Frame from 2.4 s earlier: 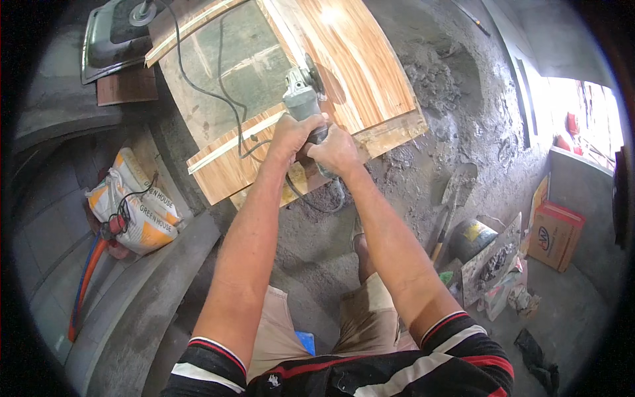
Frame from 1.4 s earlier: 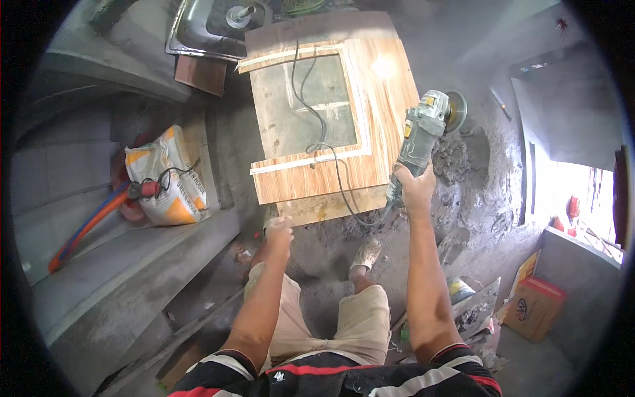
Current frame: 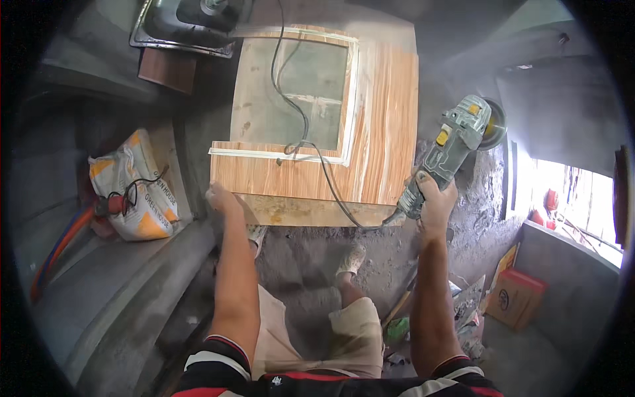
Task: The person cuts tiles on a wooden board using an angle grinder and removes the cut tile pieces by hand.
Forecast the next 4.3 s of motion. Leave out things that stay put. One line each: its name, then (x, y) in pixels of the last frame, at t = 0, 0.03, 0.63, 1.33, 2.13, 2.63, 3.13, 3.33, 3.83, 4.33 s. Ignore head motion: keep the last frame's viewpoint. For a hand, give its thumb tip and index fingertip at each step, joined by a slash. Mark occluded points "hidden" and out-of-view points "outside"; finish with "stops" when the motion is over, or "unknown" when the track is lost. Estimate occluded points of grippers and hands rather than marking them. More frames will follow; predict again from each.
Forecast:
grey corded angle grinder: (451, 149) (451, 151) (455, 148) (450, 148) (466, 156) (475, 161) stops
U-shaped wood-grain tile: (377, 121) (377, 121) (375, 131) (364, 137) (345, 152) (331, 158) (333, 158) (331, 159) (332, 161) (336, 166)
left hand: (213, 184)/(215, 189) (216, 185)/(213, 192) (214, 187)/(223, 194) (224, 157)/(228, 164) (228, 170)/(237, 177) (222, 150)/(225, 158) (219, 151)/(220, 161) (216, 143)/(218, 153) (219, 141)/(221, 153) (216, 158)/(220, 167)
right hand: (419, 175)/(422, 167) (419, 174)/(421, 166) (427, 170)/(428, 163) (427, 169)/(428, 159) (438, 174)/(439, 164) (452, 176)/(451, 167) stops

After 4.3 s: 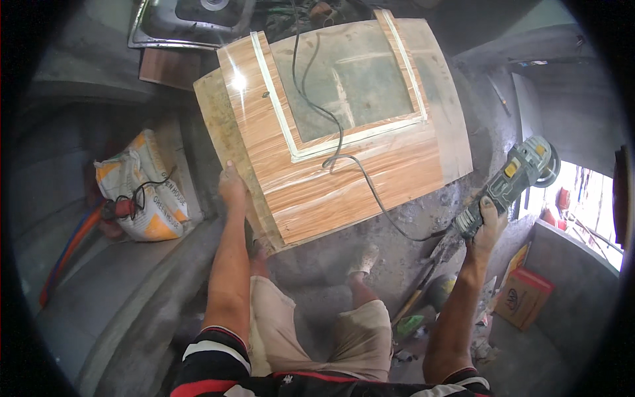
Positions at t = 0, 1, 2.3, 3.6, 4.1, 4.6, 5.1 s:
grey corded angle grinder: (508, 183) (463, 171) (343, 94) (259, 66) (245, 48) stops
left hand: (229, 161)/(232, 170) (212, 149)/(203, 144) (208, 80)/(210, 80) (221, 54)/(226, 61) (249, 48)/(254, 54) stops
right hand: (486, 199)/(484, 189) (416, 208)/(418, 184) (310, 131)/(322, 126) (249, 97)/(272, 91) (236, 85)/(261, 81) (240, 87)/(264, 82) (242, 87)/(265, 82)

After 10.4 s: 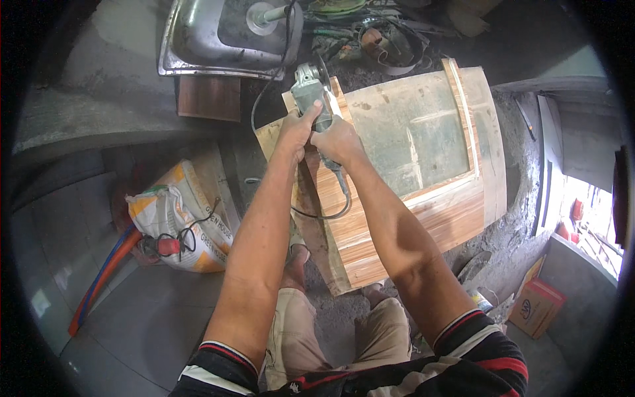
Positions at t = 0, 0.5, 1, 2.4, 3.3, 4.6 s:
grey corded angle grinder: (311, 98) (311, 98) (313, 100) (314, 108) (316, 114) (318, 119)
left hand: (319, 101)/(318, 109) (320, 102)/(319, 110) (320, 106)/(319, 114) (324, 118)/(321, 123) (327, 126)/(322, 132) (328, 132)/(325, 134)
right hand: (315, 138)/(331, 130) (316, 137)/(332, 129) (315, 142)/(333, 132) (316, 145)/(335, 136) (317, 152)/(337, 143) (320, 159)/(339, 147)

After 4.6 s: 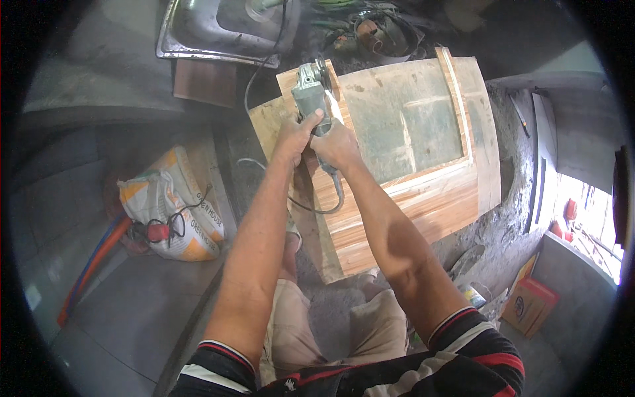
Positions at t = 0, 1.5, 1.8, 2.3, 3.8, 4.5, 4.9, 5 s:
grey corded angle grinder: (311, 100) (313, 110) (316, 112) (315, 112) (320, 125) (320, 128) stops
left hand: (320, 112)/(318, 116) (323, 123)/(316, 123) (325, 124)/(319, 125) (326, 125)/(320, 125) (329, 139)/(321, 138) (329, 139)/(323, 140) stops
right hand: (312, 138)/(331, 129) (310, 148)/(333, 137) (313, 149)/(335, 138) (316, 152)/(335, 139) (320, 165)/(337, 153) stops

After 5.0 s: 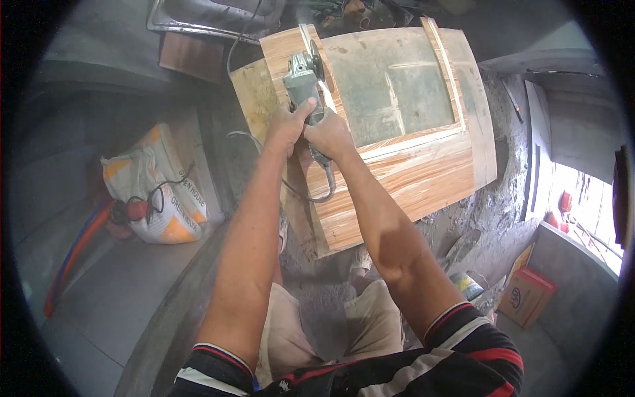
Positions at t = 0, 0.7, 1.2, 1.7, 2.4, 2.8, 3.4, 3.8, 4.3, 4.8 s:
grey corded angle grinder: (303, 90) (308, 95) (307, 99) (310, 101) (310, 108) (309, 109) (314, 115) (315, 117) (314, 121) (316, 123)
left hand: (314, 100)/(306, 105) (316, 105)/(308, 111) (317, 110)/(309, 114) (318, 111)/(309, 117) (320, 120)/(310, 123) (319, 120)/(311, 124) (323, 128)/(315, 128) (324, 130)/(317, 131) (326, 133)/(318, 134) unknown
right hand: (302, 126)/(322, 120) (305, 132)/(325, 124) (306, 136)/(324, 128) (308, 138)/(326, 131) (309, 145)/(329, 136) (306, 145)/(329, 136) (309, 152)/(329, 143) (311, 153)/(330, 144) (309, 157)/(331, 145) (311, 161)/(333, 150)

